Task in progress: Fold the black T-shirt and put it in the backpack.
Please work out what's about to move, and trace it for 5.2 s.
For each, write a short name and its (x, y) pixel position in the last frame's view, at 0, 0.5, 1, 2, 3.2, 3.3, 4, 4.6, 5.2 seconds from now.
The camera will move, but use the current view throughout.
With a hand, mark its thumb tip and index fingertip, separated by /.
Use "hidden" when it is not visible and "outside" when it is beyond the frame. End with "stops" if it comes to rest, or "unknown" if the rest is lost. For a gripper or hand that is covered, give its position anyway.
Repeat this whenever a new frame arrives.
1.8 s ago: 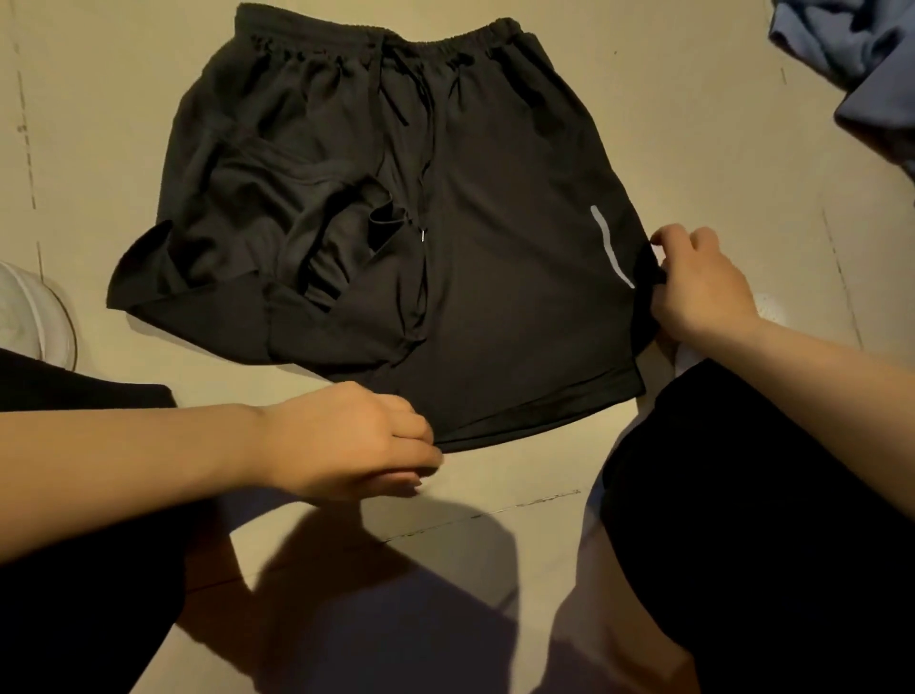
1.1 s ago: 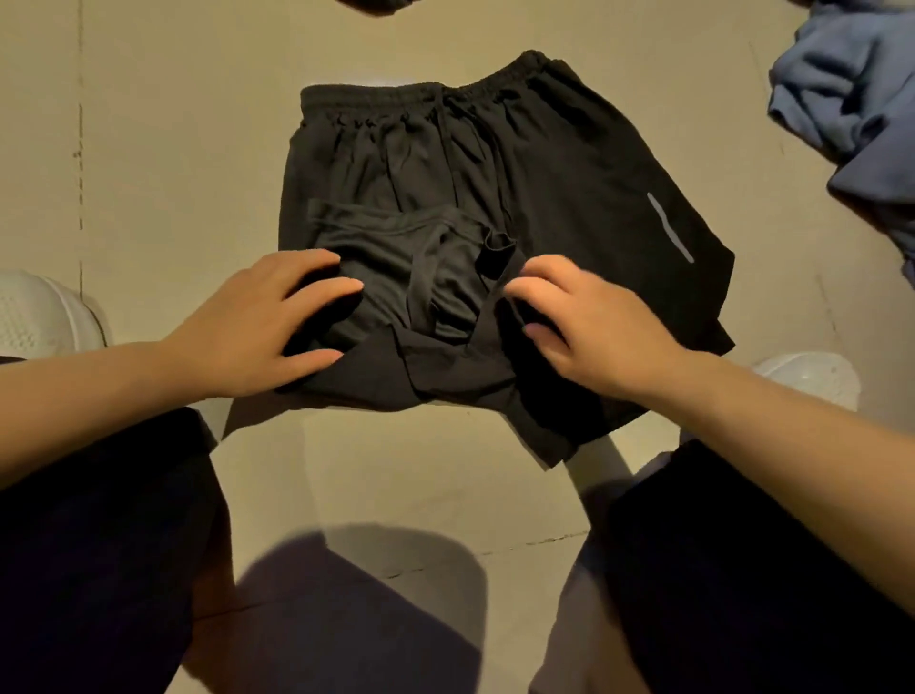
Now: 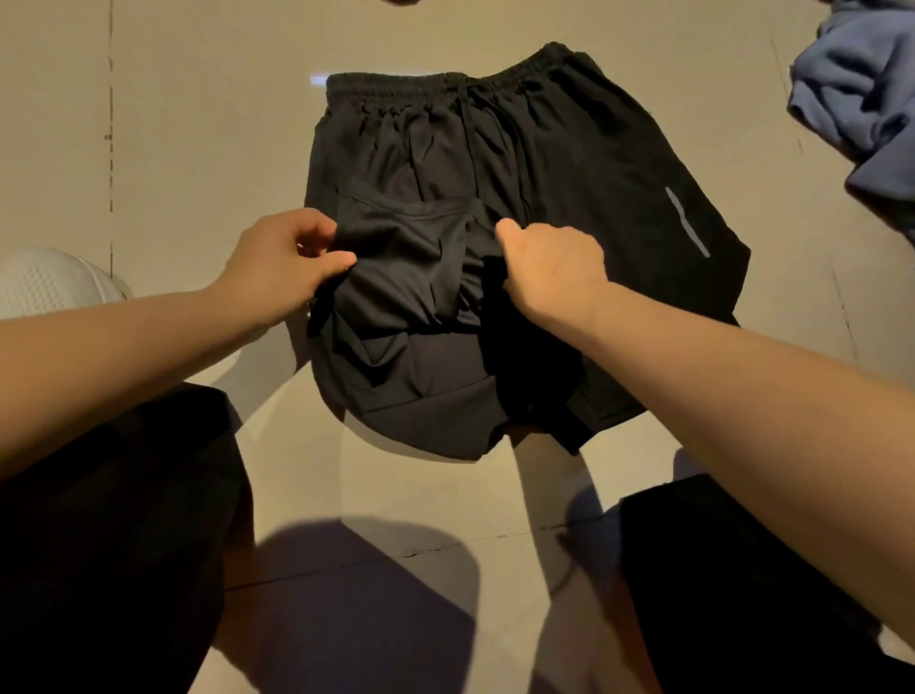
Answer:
black athletic shorts: (493, 258) (510, 259) (509, 256) (484, 228) (489, 225) (489, 224) (486, 241) (455, 236) (354, 173)
left hand: (353, 254)/(349, 245) (319, 361)/(345, 350) (256, 262)/(282, 256) (341, 337)/(332, 276) (289, 308)/(250, 256) (291, 309)/(252, 256) (262, 336)/(250, 329) (320, 312)/(288, 288) (160, 240)/(180, 184)
right hand: (518, 267)/(516, 242) (604, 443)/(597, 428) (579, 371)/(560, 339) (527, 297)/(537, 258) (540, 387)/(507, 356) (535, 379)/(507, 353) (505, 380)/(510, 303) (330, 116)/(326, 64) outside/(274, 60)

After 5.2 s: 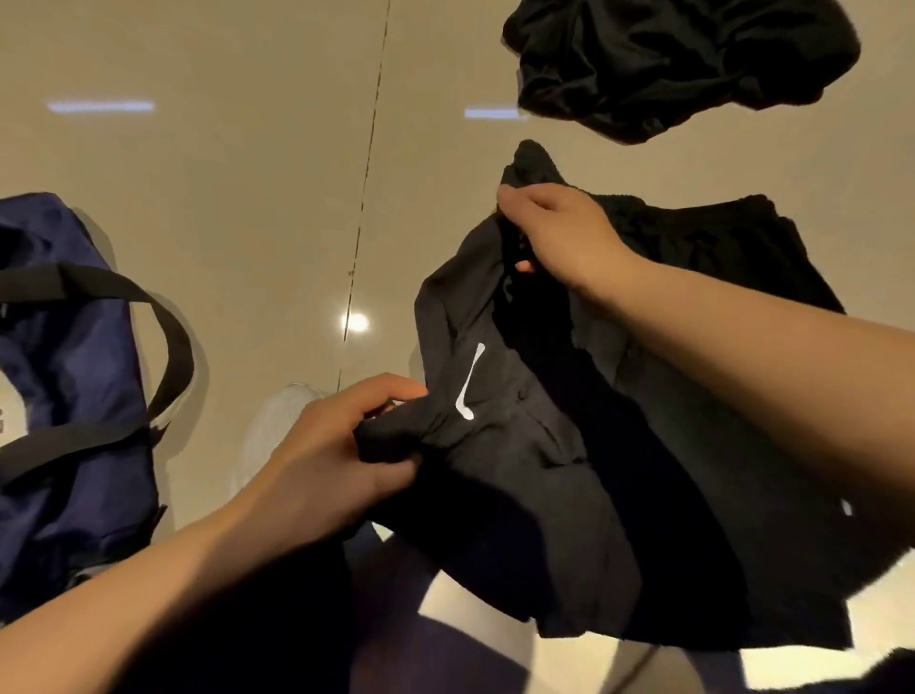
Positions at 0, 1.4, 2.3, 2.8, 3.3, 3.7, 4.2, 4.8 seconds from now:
black athletic shorts: (615, 422) (708, 397) (736, 436) (727, 441) (711, 445) (703, 442) (704, 433) (696, 454)
left hand: (424, 465)/(448, 414) (604, 369)/(583, 330) (628, 570)/(617, 514) (588, 527)/(592, 517) (637, 585)/(626, 529) (581, 422)/(561, 377) (603, 423)/(580, 368) (603, 543)/(623, 479)
right hand: (500, 186)/(512, 234) (870, 429)/(891, 446) (817, 543)/(864, 540) (791, 574)/(782, 575) (823, 499)/(852, 492) (830, 512)/(852, 495) (814, 489)/(830, 511) (780, 557)/(822, 553)

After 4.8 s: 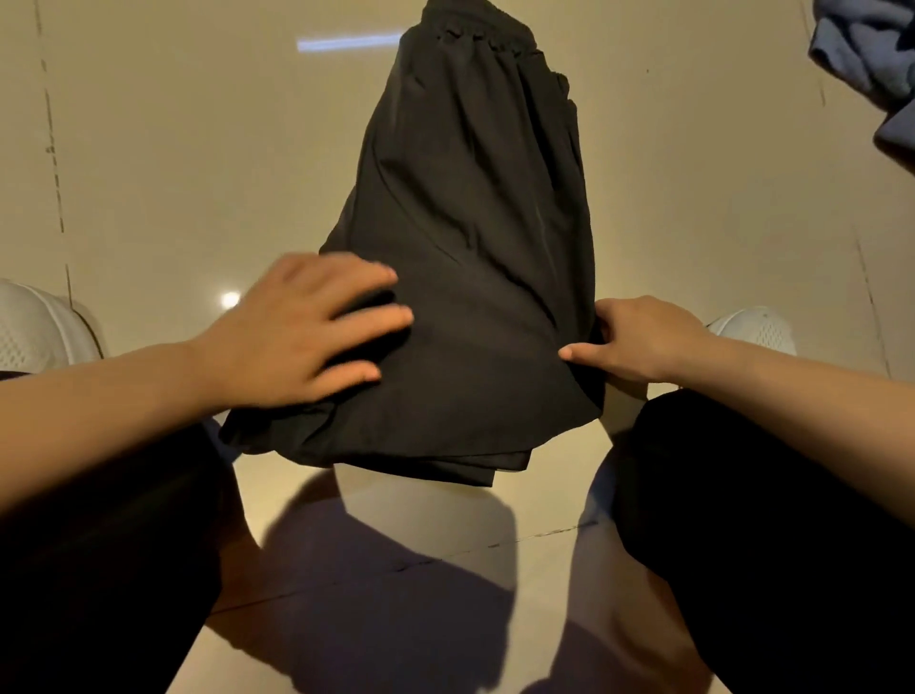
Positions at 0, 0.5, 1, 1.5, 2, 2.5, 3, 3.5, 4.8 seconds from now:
black athletic shorts: (465, 265) (449, 261) (451, 251) (472, 242) (461, 205) (468, 204) (465, 211) (469, 191) (462, 232)
left hand: (381, 362)/(399, 303) (348, 276)/(347, 228) outside (497, 69)/(517, 17) (536, 47)/(542, 15) (538, 88)/(556, 35) (558, 144)/(576, 54) (333, 316)/(370, 273) (307, 385)/(314, 362)
right hand: (557, 344)/(594, 335) (559, 129)/(572, 137) (507, 72)/(542, 96) (577, 106)/(590, 107) (566, 41)/(587, 37) (577, 203)/(576, 227) (556, 289)/(595, 279) (549, 333)/(530, 272) (486, 405)/(478, 393)

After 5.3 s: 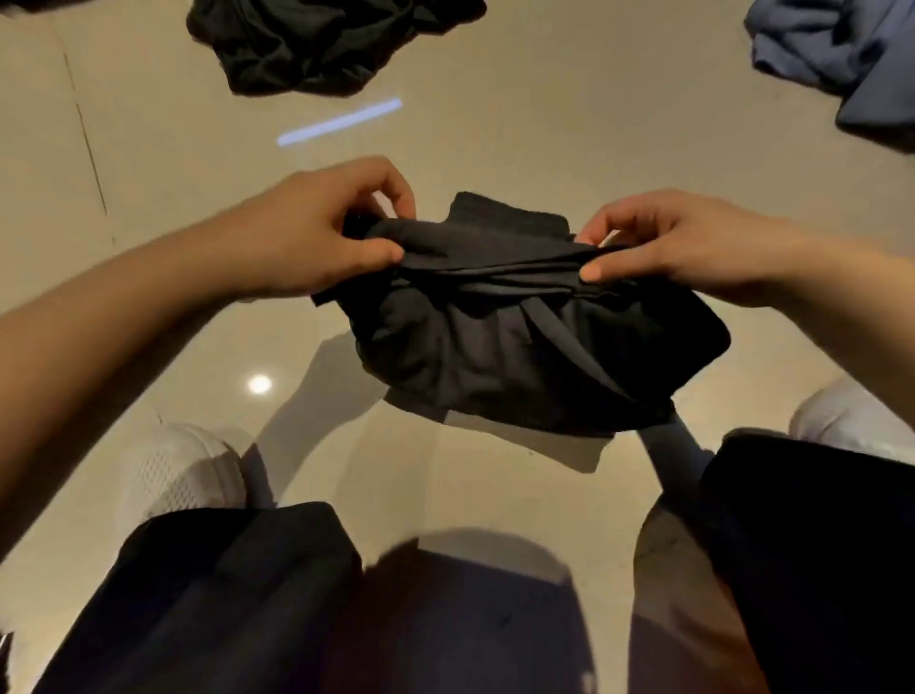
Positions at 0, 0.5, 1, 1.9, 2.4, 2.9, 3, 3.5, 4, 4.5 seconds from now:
black athletic shorts: (515, 322) (518, 232) (516, 246) (531, 337) (526, 324) (506, 327) (491, 327) (520, 393) (539, 403) (548, 391)
left hand: (405, 245)/(413, 224) (440, 265)/(434, 235) (414, 344)/(421, 307) (412, 167)/(408, 171) (422, 383)/(414, 366) (393, 348)/(380, 328) (373, 322)/(370, 302) (477, 506)/(527, 468) (465, 546)/(537, 488) (431, 528)/(509, 490)
right hand: (577, 278)/(572, 270) (578, 244)/(576, 240) (569, 376)/(568, 317) (678, 235)/(671, 219) (516, 378)/(504, 315) (541, 379)/(502, 340) (520, 377)/(487, 340) (640, 257)/(599, 288) (592, 290)/(589, 244) (503, 425)/(499, 360)

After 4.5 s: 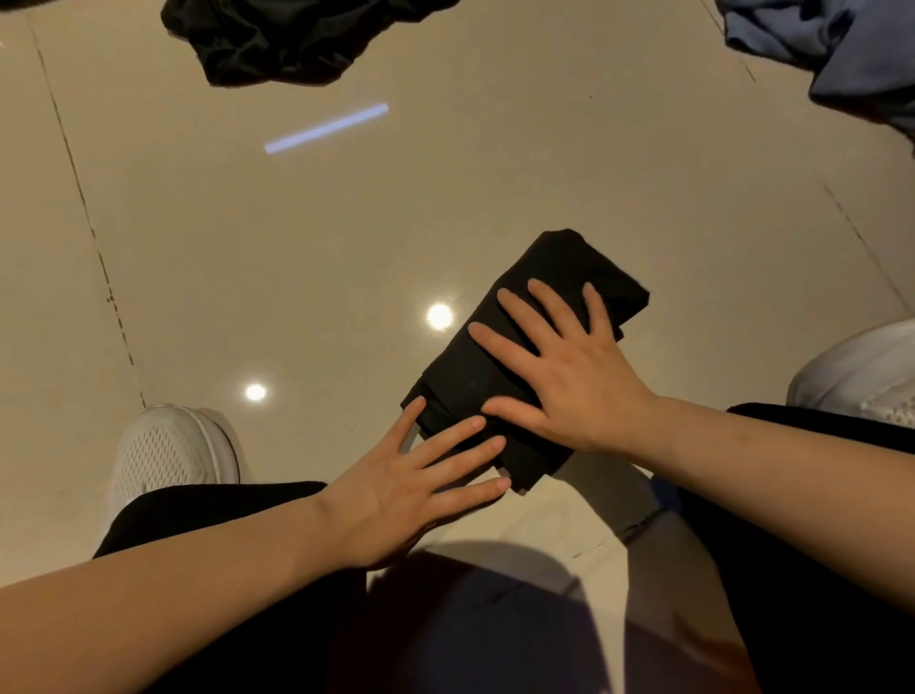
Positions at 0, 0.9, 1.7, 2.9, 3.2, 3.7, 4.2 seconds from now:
black athletic shorts: (529, 351) (680, 275) hidden hidden (679, 241) stops
blue LVQUE duffel backpack: hidden hidden outside outside outside (273, 328) (308, 408)
left hand: (423, 506)/(499, 463) (445, 491)/(435, 389) outside outside outside (295, 449)/(255, 326) (248, 418)/(242, 343)
right hand: (490, 396)/(485, 334) (616, 286)/(631, 221) outside outside (78, 302)/outside (472, 405)/(450, 320) (467, 449)/(477, 380)

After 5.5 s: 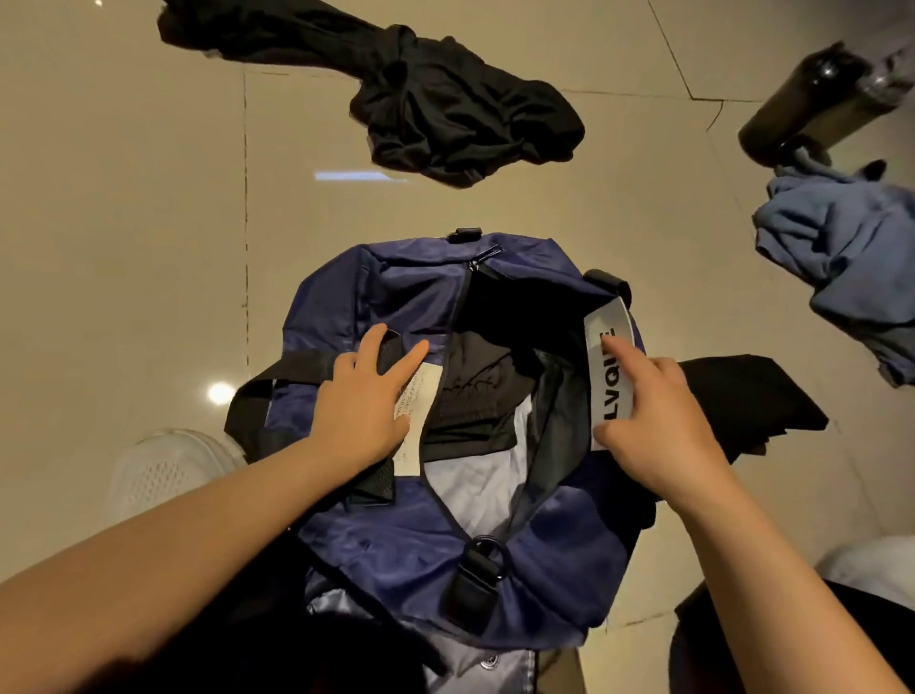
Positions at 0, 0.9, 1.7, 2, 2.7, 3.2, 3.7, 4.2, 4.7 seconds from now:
black athletic shorts: (743, 403) (743, 403) (743, 403) (743, 403) (717, 401) (712, 413) (729, 378) (453, 385) (407, 350)
blue LVQUE duffel backpack: (472, 429) (414, 372) (410, 380) (410, 380) (410, 380) (410, 380) (410, 380) (409, 403) (410, 382)
left hand: (404, 409)/(421, 331) (276, 302)/(303, 228) (450, 393)/(458, 340) (633, 445)/(648, 409) (653, 462)/(710, 420) (647, 476)/(717, 446) (583, 340)/(588, 328) (314, 354)/(310, 259) (294, 347)/(297, 204)
right hand: (592, 418)/(600, 329) (538, 339)/(526, 284) (565, 463)/(533, 375) (725, 419)/(734, 381) (715, 443)/(749, 402) (699, 413)/(740, 399) (755, 376)/(769, 312) (420, 371)/(417, 305) (322, 335)/(337, 277)

